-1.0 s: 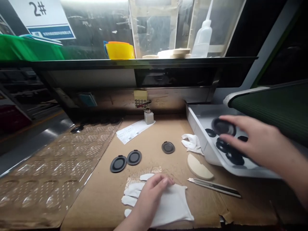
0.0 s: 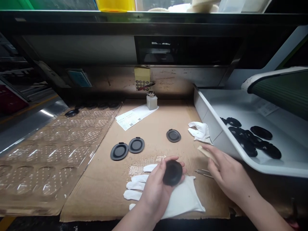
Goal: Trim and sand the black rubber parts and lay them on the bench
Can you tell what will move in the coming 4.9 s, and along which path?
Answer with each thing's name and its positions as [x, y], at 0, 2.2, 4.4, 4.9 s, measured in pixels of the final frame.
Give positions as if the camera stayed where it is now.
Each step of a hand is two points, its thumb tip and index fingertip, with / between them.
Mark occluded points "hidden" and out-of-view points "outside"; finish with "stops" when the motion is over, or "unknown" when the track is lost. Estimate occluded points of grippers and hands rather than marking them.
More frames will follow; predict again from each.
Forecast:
black oval rubber cap: [172, 173] [164, 151] stops
white cotton glove: [173, 194] hidden outside hidden
cream half-round sanding pad: [206, 153] [214, 164] stops
red air blow gun: hidden outside outside [294, 230]
right hand: [208, 161]/[201, 148] outside [281, 218]/[286, 218] unknown

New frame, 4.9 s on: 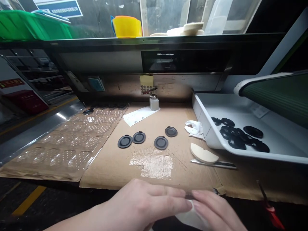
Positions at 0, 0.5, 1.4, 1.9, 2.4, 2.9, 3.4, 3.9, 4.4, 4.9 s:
black oval rubber cap: [161, 142] [161, 142] [161, 142] [161, 142] [159, 144] [163, 160] [164, 158] [166, 160] [166, 161] [169, 159]
white cotton glove: [189, 217] [162, 201] [165, 171] [161, 171] [153, 166] [144, 167] stops
cream half-round sanding pad: [204, 154] [204, 154] [204, 154] [204, 154] [204, 154] [196, 152] [188, 160] [177, 163] [187, 162] [178, 168]
left hand: [174, 214]/[198, 207] [139, 172]/[135, 177] [142, 149]/[141, 152] [149, 182]/[154, 181] [167, 181]/[175, 177] [155, 142]/[168, 144] [155, 144]/[167, 144] [157, 146]/[169, 148] [157, 147]/[169, 147] [159, 147]/[171, 146]

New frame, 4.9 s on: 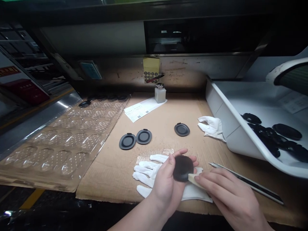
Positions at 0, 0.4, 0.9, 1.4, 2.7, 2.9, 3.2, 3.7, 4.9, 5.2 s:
black oval rubber cap: [183, 168] [182, 166] [179, 171] [180, 169] [182, 170] [183, 168] [183, 168] [179, 164] [181, 166] [187, 174]
cream half-round sanding pad: [196, 182] [180, 180] [181, 160] [186, 165] [221, 146] [228, 155] stops
silver utility knife: [248, 183] [248, 183] [248, 183] [248, 183] [224, 170] [222, 169] [238, 170] [188, 168] [212, 160] [211, 156]
left hand: [171, 153]/[185, 151] [170, 153]/[184, 154] [167, 153]/[186, 155] [167, 153]/[185, 153] [167, 152]/[184, 152] [167, 153]/[183, 150] [168, 154]/[183, 152] [165, 153]/[176, 147] [167, 153]/[181, 150] [175, 153]/[191, 157]
right hand: [212, 188]/[198, 179] [191, 186]/[181, 177] [184, 166]/[176, 156] [194, 173]/[187, 162] [219, 164]/[213, 153] [230, 178]/[228, 166] [232, 177]/[235, 166] [190, 176]/[187, 161] [215, 168]/[213, 155] [189, 156]/[184, 157]

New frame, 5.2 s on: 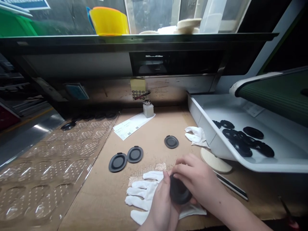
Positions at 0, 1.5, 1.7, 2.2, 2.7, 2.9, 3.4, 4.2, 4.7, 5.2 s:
black oval rubber cap: [180, 189] [170, 142] stops
black oval rubber cap: hidden [291, 76] [211, 159] [175, 179] [175, 184] [175, 184] [175, 183] stops
cream half-round sanding pad: [215, 162] [215, 162] [212, 159] [206, 153] [202, 154] [210, 182] [210, 189] [194, 199] [192, 186] [198, 193]
left hand: [167, 168]/[182, 170] [211, 210]/[210, 215] [203, 206]/[187, 175] [168, 169]/[174, 161] [163, 171]/[175, 168] [164, 172]/[176, 168] [163, 171]/[177, 168] [164, 170]/[177, 170] [166, 171]/[179, 171] [164, 170]/[177, 168]
right hand: [180, 170]/[175, 171] [282, 81]/[289, 71] [214, 172]/[206, 138] [210, 161]/[204, 153] [201, 159]/[201, 148] [205, 183]/[200, 164] [211, 198]/[200, 179] [196, 195]/[184, 184] [192, 186]/[182, 177] [202, 197]/[191, 189]

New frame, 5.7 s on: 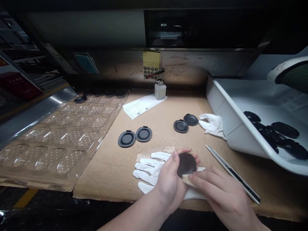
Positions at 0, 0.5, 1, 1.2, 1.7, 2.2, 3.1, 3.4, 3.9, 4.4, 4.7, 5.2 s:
cream half-round sanding pad: [192, 181] [182, 155] [198, 166] [183, 155] [191, 164] [194, 158] [216, 161] [211, 164] [215, 150] [224, 151] [245, 162] [245, 162]
silver utility knife: [232, 173] [232, 173] [232, 173] [232, 173] [232, 173] [232, 173] [232, 173] [232, 173] [232, 173] [232, 173] [222, 156] [204, 165]
left hand: [175, 151]/[188, 151] [170, 151]/[191, 153] [170, 150]/[189, 151] [171, 151]/[189, 152] [169, 150]/[188, 150] [175, 152]/[190, 153] [169, 151]/[189, 152] [173, 152]/[191, 152] [175, 151]/[192, 152] [174, 150]/[186, 147] [172, 150]/[185, 151] [168, 150]/[180, 145]
right hand: [201, 184]/[190, 179] [186, 161]/[181, 154] [205, 173]/[198, 161] [185, 160]/[181, 154] [192, 169]/[189, 159] [201, 168]/[193, 159] [208, 156]/[209, 148] [219, 167]/[209, 161] [226, 157]/[216, 148] [217, 160]/[219, 151] [218, 158]/[223, 151] [203, 170]/[201, 157]

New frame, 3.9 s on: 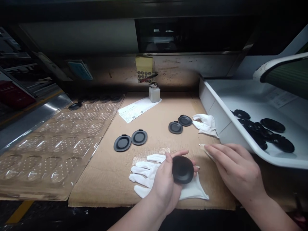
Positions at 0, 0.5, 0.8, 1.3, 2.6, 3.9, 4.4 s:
black oval rubber cap: [182, 169] [181, 165] [178, 166] [176, 164] [193, 177] [138, 123] [132, 125]
cream half-round sanding pad: [207, 150] [217, 150] [236, 160] stops
silver utility knife: [205, 151] [205, 151] [213, 155] [191, 166] [225, 185] hidden [211, 158]
left hand: [169, 153]/[186, 153] [168, 153]/[181, 149] [166, 152]/[179, 152] [163, 153]/[174, 147] [214, 195]/[207, 166] [179, 159]/[181, 161] unknown
right hand: [218, 156]/[208, 147] [211, 159]/[212, 150] [212, 157]/[217, 150] [196, 169]/[194, 157] [246, 199]/[228, 183] [138, 118]/[144, 118] [307, 30]/outside

